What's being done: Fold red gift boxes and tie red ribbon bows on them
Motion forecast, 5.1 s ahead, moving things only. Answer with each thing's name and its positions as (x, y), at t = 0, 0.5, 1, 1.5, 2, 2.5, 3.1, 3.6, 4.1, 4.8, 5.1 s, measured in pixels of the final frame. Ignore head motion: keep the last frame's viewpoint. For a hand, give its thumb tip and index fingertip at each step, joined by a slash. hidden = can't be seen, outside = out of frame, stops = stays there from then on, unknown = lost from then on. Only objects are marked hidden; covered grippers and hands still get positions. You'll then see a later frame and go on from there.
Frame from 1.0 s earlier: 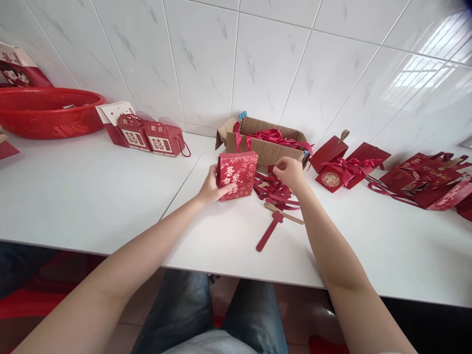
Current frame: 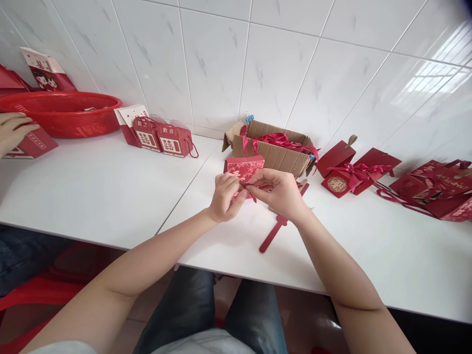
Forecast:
red floral gift box: (244, 172) (244, 172) (244, 172) (244, 172) (244, 172) (244, 172) (244, 172) (244, 179) (256, 200) (256, 205) (257, 208)
red handle strap: (249, 191) (255, 198) (256, 212) (256, 210) (256, 213) (252, 211) (246, 210) (241, 201) (252, 192) stops
left hand: (245, 191)/(240, 198) (249, 187)/(245, 199) (256, 196)/(251, 209) unknown
right hand: (249, 189)/(249, 188) (252, 184)/(248, 181) (256, 199)/(258, 200) (261, 198)/(259, 201) (261, 199)/(259, 203) (260, 198)/(260, 204) (256, 206)/(258, 202) (263, 200)/(265, 199) (267, 196)/(269, 195) (266, 197)/(268, 196) (269, 196)/(277, 190)

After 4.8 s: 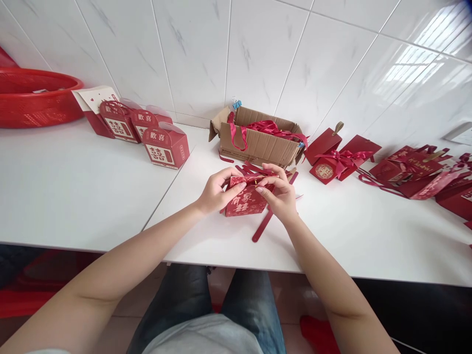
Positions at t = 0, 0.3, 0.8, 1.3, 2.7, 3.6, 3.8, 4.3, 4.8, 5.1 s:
red floral gift box: (247, 197) (248, 200) (255, 195) (261, 189) (246, 188) (245, 195) stops
red handle strap: (240, 183) (240, 186) (247, 184) (249, 180) (244, 178) (240, 187) (241, 193) stops
left hand: (246, 184)/(243, 184) (248, 188)/(246, 190) (245, 200)/(243, 174) (234, 190)/(232, 183) (253, 173)/(258, 171) (247, 189)/(252, 191) (246, 194)/(254, 196) (245, 193)/(246, 193) stops
right hand: (257, 187)/(259, 187) (260, 186)/(268, 179) (266, 188)/(272, 187) (272, 181)/(279, 182) (252, 199)/(257, 200) (252, 199)/(256, 200) (253, 199)/(257, 199) (251, 198)/(254, 193) (249, 199)/(249, 192) (247, 199)/(246, 190)

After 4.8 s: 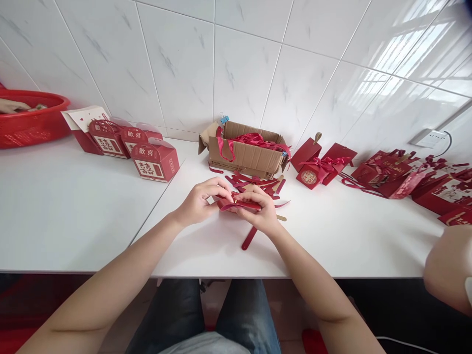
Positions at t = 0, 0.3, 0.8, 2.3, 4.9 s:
red floral gift box: (235, 205) (233, 204) (236, 203) (287, 182) (331, 190)
left hand: (230, 201)/(233, 204) (231, 201)/(233, 204) (231, 196)/(236, 196) (229, 191)/(219, 171) (104, 121)/(85, 121)
right hand: (236, 208)/(236, 201) (234, 208)/(233, 199) (239, 201)/(237, 194) (309, 169)/(310, 166) (340, 190)/(363, 187)

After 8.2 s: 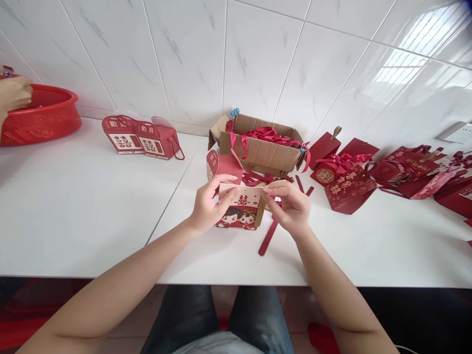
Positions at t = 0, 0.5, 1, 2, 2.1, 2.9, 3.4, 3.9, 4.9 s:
cream and red gift box with cartoon couple: (240, 207) (241, 210) (239, 217) (242, 221) (242, 220) (242, 219) (241, 221) (244, 214) (244, 216)
gold handle strap: (260, 209) (261, 211) (240, 228) (236, 222) (235, 222) (234, 222) (244, 221) (243, 208) (223, 192)
left hand: (239, 190)/(236, 182) (238, 194)/(243, 189) (245, 208)/(246, 204) (242, 203)/(245, 205) (242, 202)/(245, 204) (241, 204)/(242, 199) (243, 209)/(246, 206) (246, 214)/(237, 184) (202, 178)/(193, 168)
right hand: (268, 199)/(267, 196) (267, 200)/(270, 189) (250, 209)/(248, 207) (252, 208)/(249, 209) (252, 207)/(250, 210) (255, 206)/(247, 209) (254, 206)/(254, 203) (258, 205)/(258, 209) (256, 210)/(257, 212)

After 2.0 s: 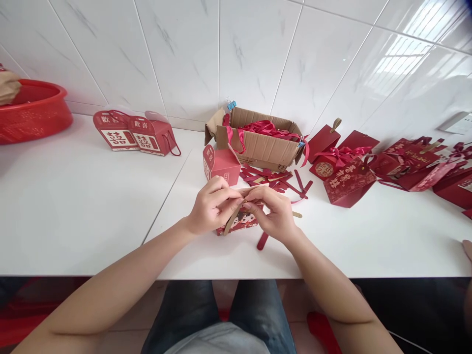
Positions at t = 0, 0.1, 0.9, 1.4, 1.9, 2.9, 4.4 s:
gold handle strap: (232, 217) (231, 218) (231, 217) (240, 216) (239, 203) (218, 187) (235, 210)
left hand: (239, 198)/(241, 201) (238, 198)/(241, 199) (238, 199)/(238, 194) (239, 205)/(242, 201) (243, 209)/(233, 179) (195, 173)/(185, 162) (240, 202)/(239, 206)
right hand: (249, 203)/(246, 205) (249, 202)/(246, 205) (252, 201)/(243, 204) (251, 201)/(250, 198) (255, 200)/(254, 204) (253, 205)/(253, 207) (250, 216)/(250, 216)

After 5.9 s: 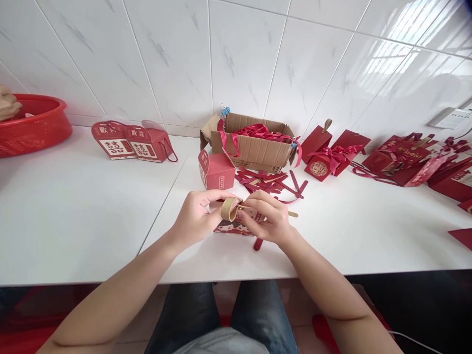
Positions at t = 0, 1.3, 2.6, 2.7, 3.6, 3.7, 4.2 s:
cream and red gift box with cartoon couple: (232, 223) (235, 222) (239, 209) stops
left hand: (241, 208)/(243, 204) (241, 202)/(241, 207) (232, 213)/(235, 210) (230, 215)/(235, 211) (229, 209)/(232, 200) stops

